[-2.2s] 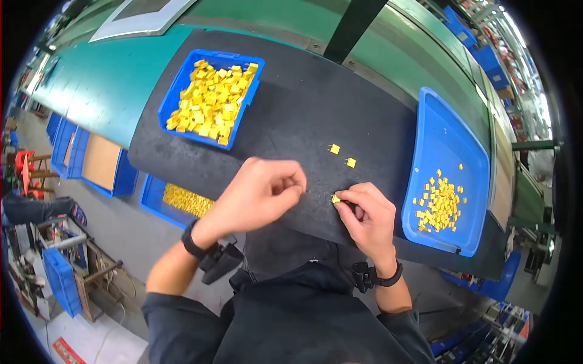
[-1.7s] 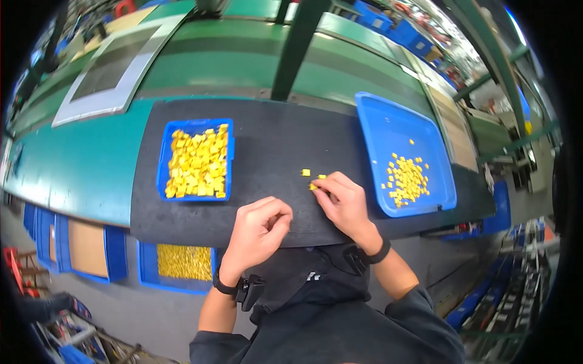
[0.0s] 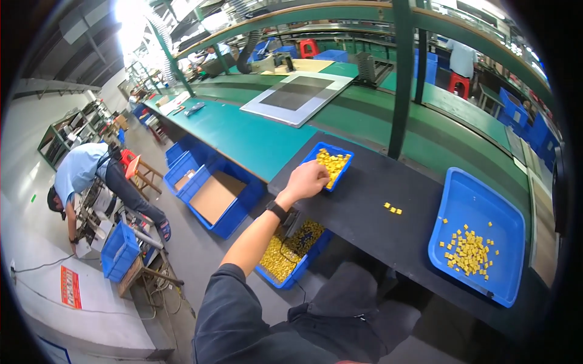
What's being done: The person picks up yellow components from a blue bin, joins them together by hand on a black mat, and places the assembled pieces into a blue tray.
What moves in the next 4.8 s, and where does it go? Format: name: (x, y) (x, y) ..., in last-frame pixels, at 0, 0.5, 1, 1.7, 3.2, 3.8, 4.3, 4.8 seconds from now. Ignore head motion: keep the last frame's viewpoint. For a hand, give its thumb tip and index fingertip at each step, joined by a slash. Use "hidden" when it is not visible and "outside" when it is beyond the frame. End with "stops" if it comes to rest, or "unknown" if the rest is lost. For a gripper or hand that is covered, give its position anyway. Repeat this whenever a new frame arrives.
small yellow square component: hidden (370, 205) (387, 245) stops
left hand: (328, 180)/(326, 178) (366, 199)/(365, 197) (382, 248)/(386, 243) (380, 246)/(384, 239) (380, 248)/(392, 231) (381, 247)/(392, 228) (380, 244)/(390, 233) (381, 236)/(381, 231)

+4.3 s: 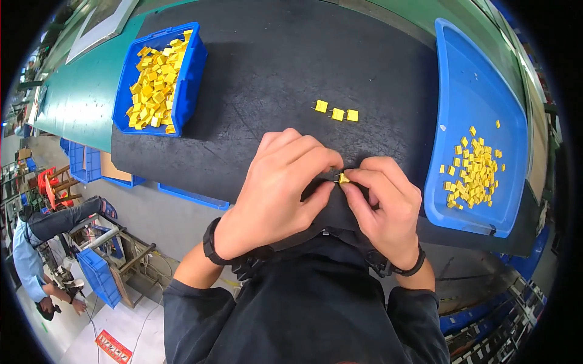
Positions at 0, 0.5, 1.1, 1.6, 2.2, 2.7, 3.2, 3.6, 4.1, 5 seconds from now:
left hand: (325, 181)/(339, 165) (322, 163)/(319, 151) (330, 170)/(323, 163) (331, 171)/(323, 164) (331, 170)/(323, 166) (329, 168)/(324, 163) (330, 176)/(319, 171) (329, 177)/(318, 171) stops

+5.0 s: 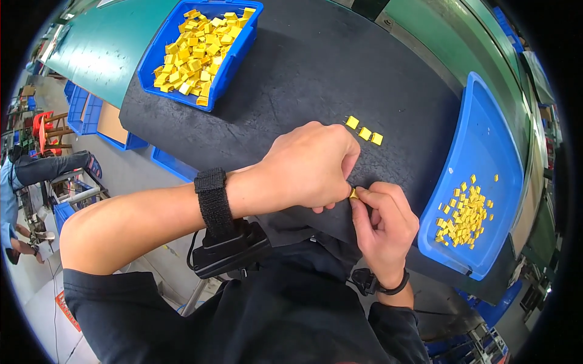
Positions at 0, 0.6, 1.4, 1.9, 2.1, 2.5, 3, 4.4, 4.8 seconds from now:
small yellow square component: (353, 194) (356, 193) (367, 150) (372, 148) stops
small yellow square component: hidden hidden hidden hidden (289, 133) (355, 194) (353, 191) (352, 196) (353, 196)
left hand: (337, 188)/(328, 183) (339, 185)/(333, 180) (187, 82)/(184, 74) (198, 62)/(195, 55) (282, 134)/(282, 124) (350, 198)/(357, 197) (337, 190)/(350, 183) (333, 197)/(340, 194) (335, 190)/(347, 185)
right hand: (356, 199)/(361, 191) (359, 195)/(364, 189) (368, 154)/(373, 146) (364, 168)/(371, 157) (349, 193)/(356, 177) (354, 203)/(352, 186) (359, 198)/(357, 189) (353, 203)/(360, 195) (354, 202)/(361, 195)

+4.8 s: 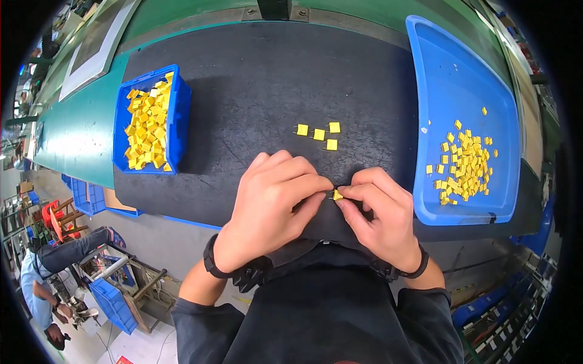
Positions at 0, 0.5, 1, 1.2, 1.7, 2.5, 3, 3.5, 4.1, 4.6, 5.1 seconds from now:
left hand: (318, 196)/(325, 188) (318, 187)/(314, 186) (323, 190)/(308, 198) (322, 189)/(308, 198) (322, 189)/(311, 200) (315, 184)/(309, 190) (318, 187)/(314, 201) (325, 193)/(313, 200) (322, 194)/(310, 201) (322, 192)/(313, 199) (321, 184)/(314, 197)

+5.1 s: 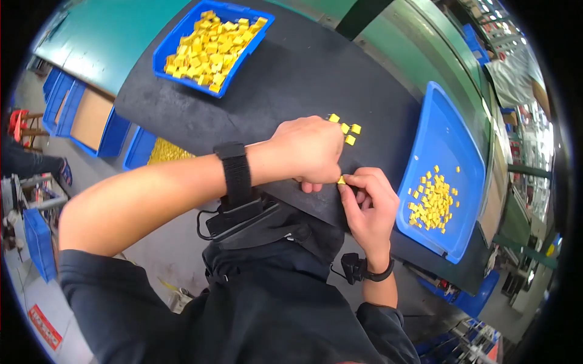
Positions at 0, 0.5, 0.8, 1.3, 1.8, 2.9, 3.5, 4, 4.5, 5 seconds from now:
small yellow square component: (341, 180) (341, 152) (348, 144) (353, 142) stops
left hand: (323, 173)/(315, 181) (197, 57)/(195, 54) (198, 63)/(197, 63) (205, 56)/(208, 50) (335, 190)/(342, 178) (312, 198)/(318, 192) (314, 199)/(318, 195) (319, 190)/(327, 182) (323, 189)/(325, 186) (327, 186)/(329, 182)
right hand: (342, 185)/(347, 180) (342, 158)/(347, 153) (344, 148)/(350, 141) (333, 168)/(341, 156) (333, 200)/(341, 188) (330, 204)/(338, 197) (331, 205)/(340, 198) stops

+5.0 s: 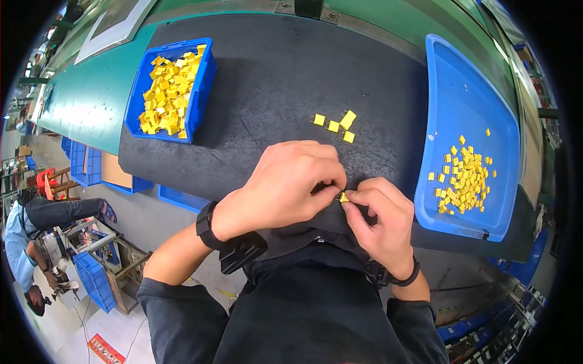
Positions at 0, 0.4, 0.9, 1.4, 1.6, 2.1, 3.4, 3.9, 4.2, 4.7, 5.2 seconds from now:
left hand: (333, 190)/(333, 186) (328, 189)/(317, 189) (328, 185)/(316, 187) (327, 186)/(316, 186) (326, 187)/(317, 187) (325, 188)/(317, 188) (325, 191)/(315, 189) (327, 188)/(317, 186) (325, 188)/(316, 186) (325, 188)/(319, 182) (314, 179)/(308, 177)
right hand: (347, 202)/(352, 195) (348, 201)/(351, 195) (350, 202)/(352, 196) (349, 203)/(352, 198) (350, 201)/(354, 196) (351, 200)/(355, 196) (349, 199)/(354, 197) (351, 199)/(354, 196) (350, 199)/(353, 195) (351, 199)/(355, 194) (349, 189)/(353, 185)

